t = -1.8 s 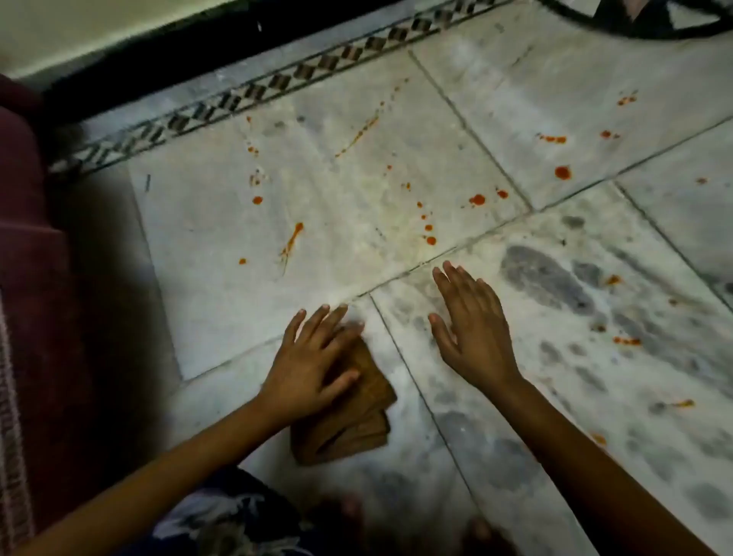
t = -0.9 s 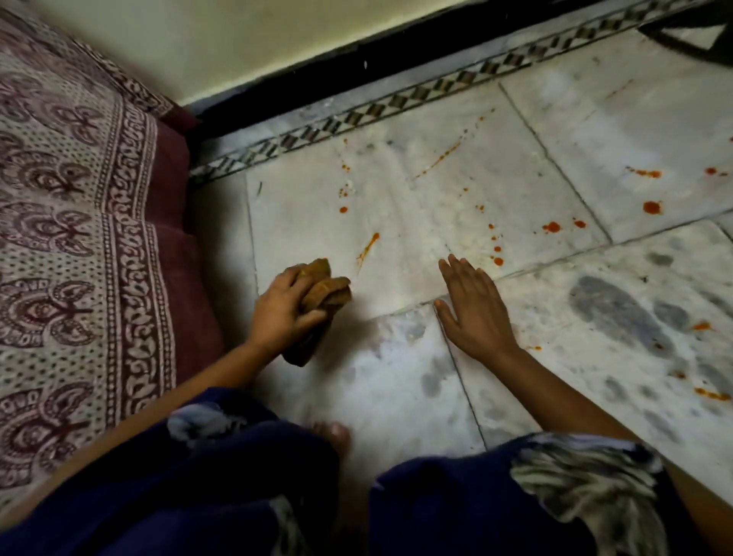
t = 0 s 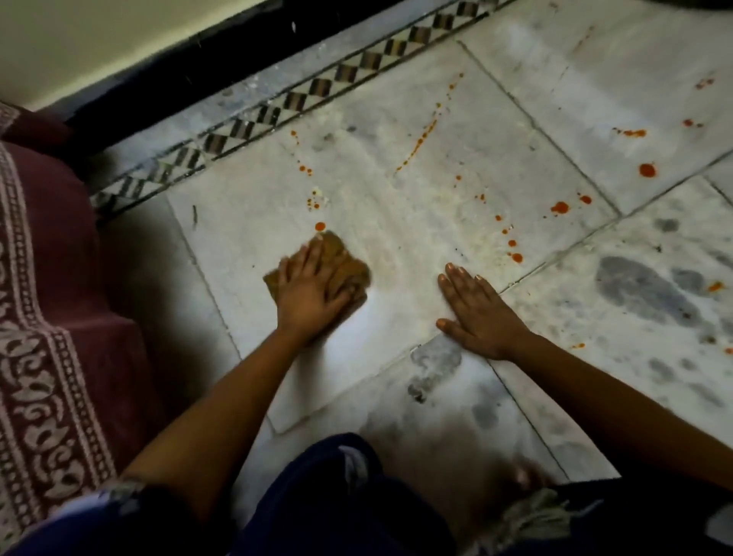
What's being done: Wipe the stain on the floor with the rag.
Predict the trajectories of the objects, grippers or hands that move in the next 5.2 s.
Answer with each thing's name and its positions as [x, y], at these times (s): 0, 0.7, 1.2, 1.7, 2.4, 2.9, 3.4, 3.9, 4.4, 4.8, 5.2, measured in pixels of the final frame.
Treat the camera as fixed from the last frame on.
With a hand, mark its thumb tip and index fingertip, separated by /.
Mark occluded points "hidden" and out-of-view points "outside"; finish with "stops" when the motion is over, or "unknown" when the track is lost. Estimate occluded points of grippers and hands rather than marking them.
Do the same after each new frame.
brown patterned rag: [324, 279] [349, 264] [290, 266] [286, 220] [355, 234] [333, 227] [310, 174] [317, 153] [344, 158] [361, 170] [399, 194]
left hand: [353, 286]/[344, 250] [383, 277]/[368, 243] [323, 265]/[289, 227] [315, 217]/[290, 189] [388, 248]/[383, 210] [363, 242]/[351, 205] [339, 183]/[325, 157] [345, 162]/[333, 136] [373, 168]/[361, 140] [394, 173]/[374, 148] [427, 193]/[406, 165]
right hand: [443, 319]/[446, 270] [438, 315]/[443, 276] [426, 306]/[429, 264] [405, 266]/[410, 226] [405, 265]/[414, 225] [406, 234]/[419, 197] [405, 219]/[420, 183] [406, 216]/[421, 180] [405, 218]/[419, 182] [456, 228]/[468, 195] [545, 261]/[578, 237]

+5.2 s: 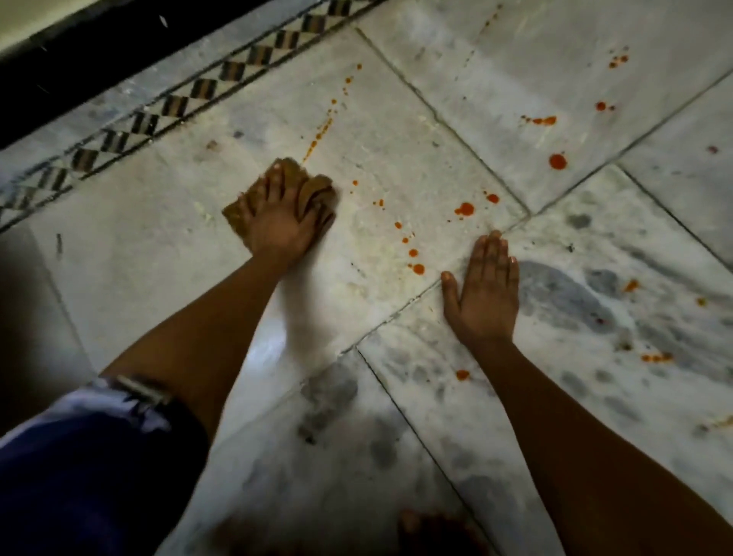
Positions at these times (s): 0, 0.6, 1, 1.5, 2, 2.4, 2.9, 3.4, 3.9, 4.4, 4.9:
brown patterned rag: [282, 206] [365, 193] [347, 216] [365, 208] [348, 197] [342, 239] [333, 245] [458, 211] [433, 218] [416, 192] [348, 180]
left hand: [318, 202]/[295, 171] [398, 187]/[387, 161] [385, 228]/[371, 191] [406, 217]/[390, 184] [390, 215]/[375, 173] [375, 257]/[378, 224] [365, 255]/[374, 230] [486, 238]/[498, 206] [450, 249]/[473, 223] [452, 214]/[459, 180] [385, 182]/[381, 144]
right hand: [448, 270]/[486, 241] [455, 268]/[487, 235] [460, 267]/[490, 236] [462, 267]/[494, 238] [462, 267]/[494, 239] [463, 266]/[493, 238] [469, 268]/[502, 240] [489, 275]/[524, 246] [490, 276]/[525, 246] [490, 275]/[524, 246] [464, 231]/[487, 194]

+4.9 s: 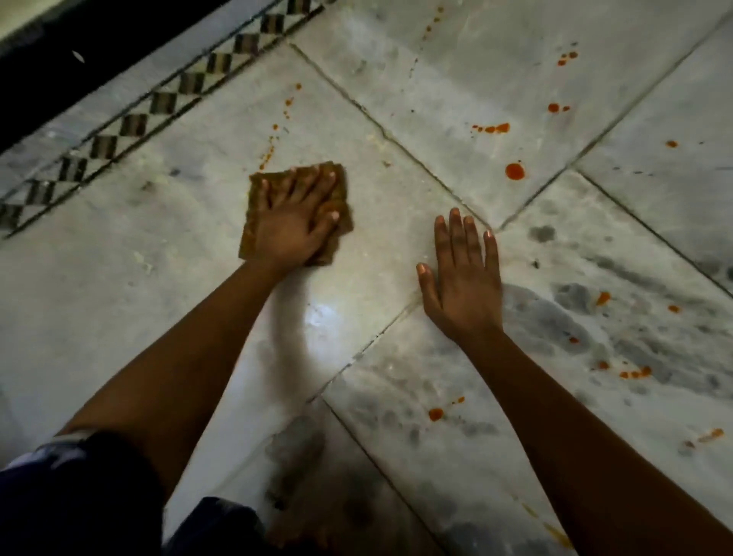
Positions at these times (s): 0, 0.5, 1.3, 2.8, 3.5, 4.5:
brown patterned rag: [297, 213] [240, 180] [246, 180] [320, 118] [419, 150] [489, 156]
left hand: [335, 213]/[329, 171] [275, 172]/[256, 138] [275, 174]/[268, 146] [359, 119]/[350, 80] [436, 115]/[440, 102] [530, 156]/[521, 113]
right hand: [423, 260]/[444, 217] [387, 222]/[411, 183] [386, 222]/[411, 184] [385, 225]/[409, 186] [527, 194]/[557, 159] [551, 186]/[589, 162]

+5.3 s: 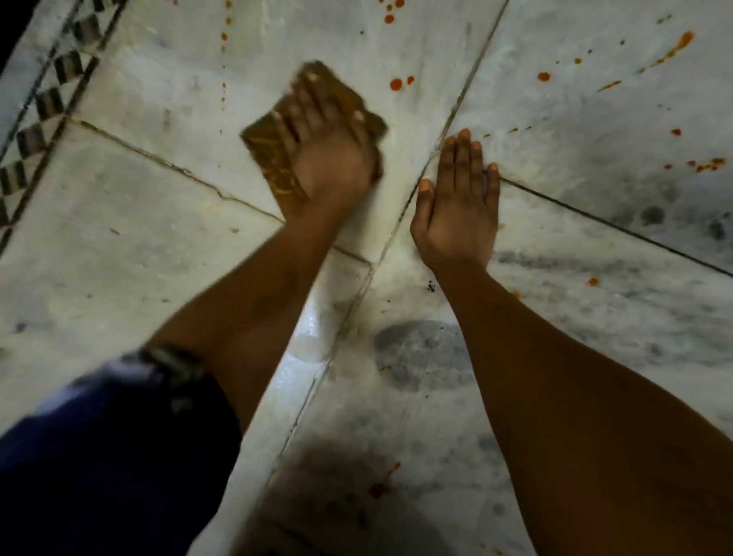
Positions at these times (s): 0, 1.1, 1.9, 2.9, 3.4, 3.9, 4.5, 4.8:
brown patterned rag: [313, 140] [269, 185] [213, 88] outside outside outside outside [274, 41]
left hand: [351, 114]/[306, 85] [308, 174]/[287, 123] [245, 70]/[215, 30] outside outside outside outside [309, 18]/outside
right hand: [429, 181]/[456, 136] [355, 161]/[396, 110] [354, 166]/[394, 117] stops

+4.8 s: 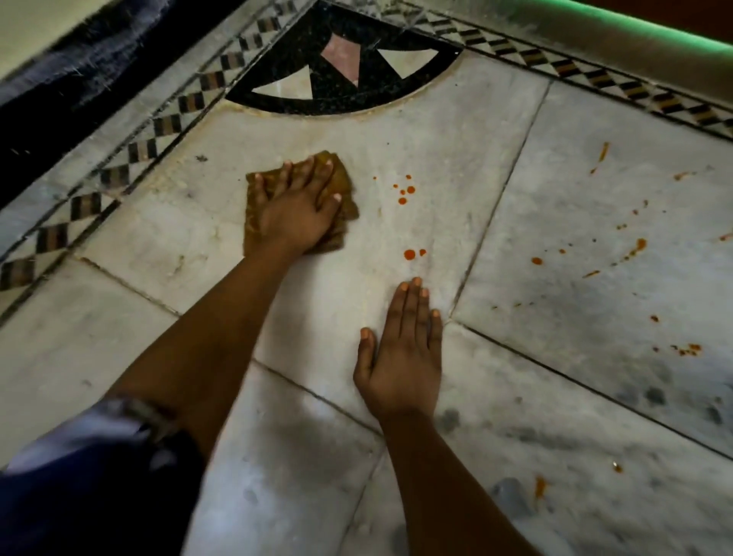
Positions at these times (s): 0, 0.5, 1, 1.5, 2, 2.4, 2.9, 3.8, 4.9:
brown patterned rag: [299, 205] [351, 286] [375, 233] [370, 213] [374, 200] [430, 152] [477, 105] [356, 149] [295, 366]
left hand: [335, 194]/[325, 162] [406, 273]/[371, 230] [423, 236]/[403, 190] [411, 222]/[419, 189] [402, 223]/[412, 178] [467, 156]/[464, 129] [522, 104]/[508, 83] [386, 151]/[373, 123] [321, 360]/[329, 323]
right hand: [370, 327]/[407, 287] [437, 296]/[473, 260] [439, 292]/[475, 258] [438, 294]/[474, 259] [437, 295]/[473, 261] [437, 295]/[471, 261] [435, 298]/[467, 265] [436, 295]/[472, 261] [468, 345]/[495, 298]

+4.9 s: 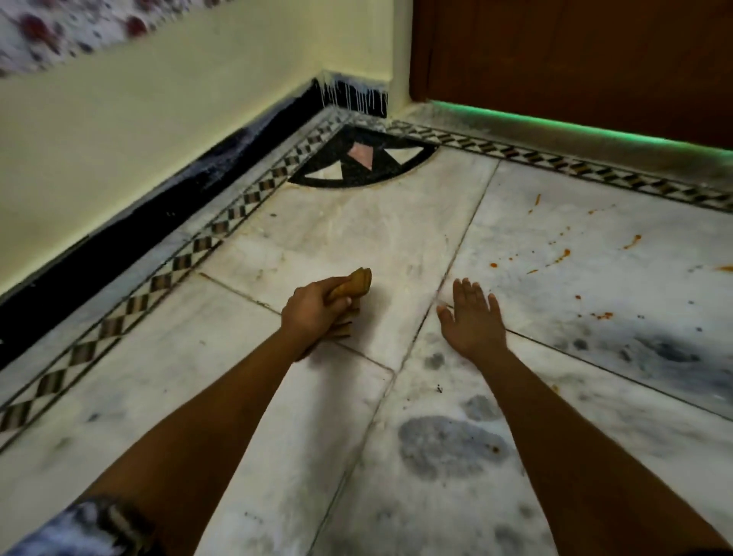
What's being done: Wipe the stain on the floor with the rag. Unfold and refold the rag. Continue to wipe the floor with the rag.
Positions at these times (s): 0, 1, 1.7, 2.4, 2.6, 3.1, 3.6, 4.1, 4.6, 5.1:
brown patterned rag: [338, 305] [611, 454] [548, 461] [625, 514] [584, 475] [598, 477] [580, 446] [513, 264] [482, 293] [513, 283]
left hand: [353, 300]/[357, 282] [593, 438]/[619, 440] [510, 427]/[483, 409] outside [611, 442]/[608, 447] [598, 467]/[545, 431] [578, 437]/[559, 400] [510, 275]/[509, 248] [510, 296]/[494, 263] [541, 295]/[531, 258]
right hand: [442, 303]/[459, 278] [588, 530]/[595, 439] [649, 463]/[622, 439] [631, 451]/[551, 436] [687, 444]/[557, 419] [651, 460]/[602, 440] [619, 445]/[605, 428] [626, 389]/[661, 370] [613, 353]/[656, 341] [613, 350]/[656, 340]

